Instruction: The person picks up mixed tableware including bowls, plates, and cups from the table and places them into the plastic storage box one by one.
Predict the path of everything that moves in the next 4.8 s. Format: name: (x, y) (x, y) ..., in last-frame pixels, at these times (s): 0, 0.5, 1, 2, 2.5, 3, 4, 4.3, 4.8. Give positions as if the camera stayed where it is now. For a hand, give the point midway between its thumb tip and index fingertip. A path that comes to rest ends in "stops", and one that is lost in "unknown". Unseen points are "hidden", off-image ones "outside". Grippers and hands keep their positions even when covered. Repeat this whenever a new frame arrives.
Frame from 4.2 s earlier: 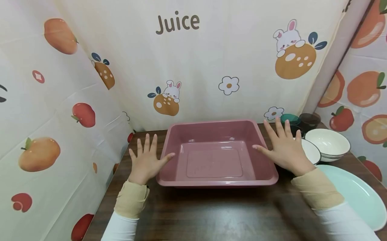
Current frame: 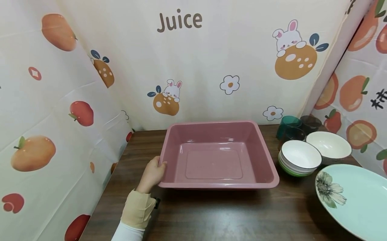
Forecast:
mint green plate with flower print: hidden hidden hidden (251, 157) (240, 152) (230, 152) (228, 150) (227, 152) (228, 159)
left hand: (164, 163) (164, 163) (164, 163) (162, 156) (172, 136) (204, 142) (205, 138) (206, 139) (210, 147)

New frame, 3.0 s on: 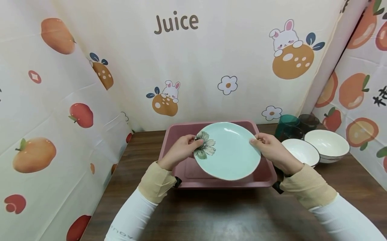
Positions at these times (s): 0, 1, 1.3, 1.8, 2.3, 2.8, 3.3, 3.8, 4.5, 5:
mint green plate with flower print: (227, 151) (226, 148) (225, 150) (226, 158) (228, 160) (228, 161) (228, 162) stops
left hand: (202, 141) (203, 137) (205, 138) (209, 146) (214, 151) (213, 152) (209, 159) stops
right hand: (251, 143) (264, 137) (265, 145) (262, 151) stops

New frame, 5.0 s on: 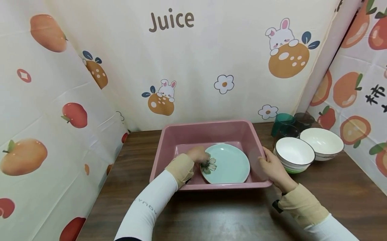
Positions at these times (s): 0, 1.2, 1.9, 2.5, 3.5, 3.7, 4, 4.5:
left hand: (207, 159) (179, 126) (157, 152) (161, 162) stops

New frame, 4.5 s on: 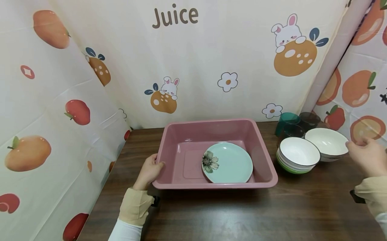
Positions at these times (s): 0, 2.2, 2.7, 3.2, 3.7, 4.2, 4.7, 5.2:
white bowl with dark rim: (327, 143) hidden hidden (326, 123) (292, 121) (268, 125) (252, 128) (236, 139)
left hand: (163, 161) (162, 162) (163, 161) (163, 161) (163, 160) (159, 149) (184, 128) (222, 138)

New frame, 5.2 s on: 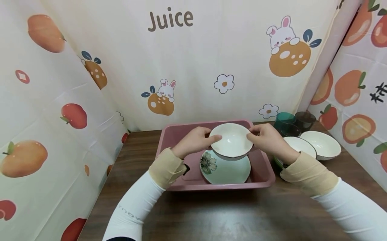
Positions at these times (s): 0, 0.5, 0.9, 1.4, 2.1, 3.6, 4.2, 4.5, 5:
white bowl with dark rim: (231, 141) (230, 144) (227, 145) (226, 154) (225, 162) stops
left hand: (219, 140) (215, 140) (215, 141) (215, 147) (215, 156) (173, 126) (152, 156) (160, 166) (160, 167)
right hand: (248, 136) (246, 140) (263, 142) (263, 156) stops

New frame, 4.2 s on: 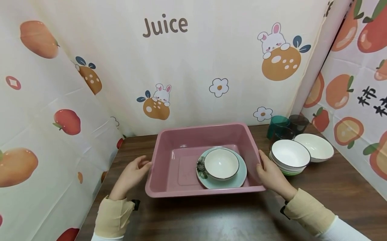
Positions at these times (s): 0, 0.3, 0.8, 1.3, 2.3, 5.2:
left hand: (148, 160) (157, 170) stops
right hand: (260, 157) (260, 157) (259, 157) (265, 147) (344, 127) unknown

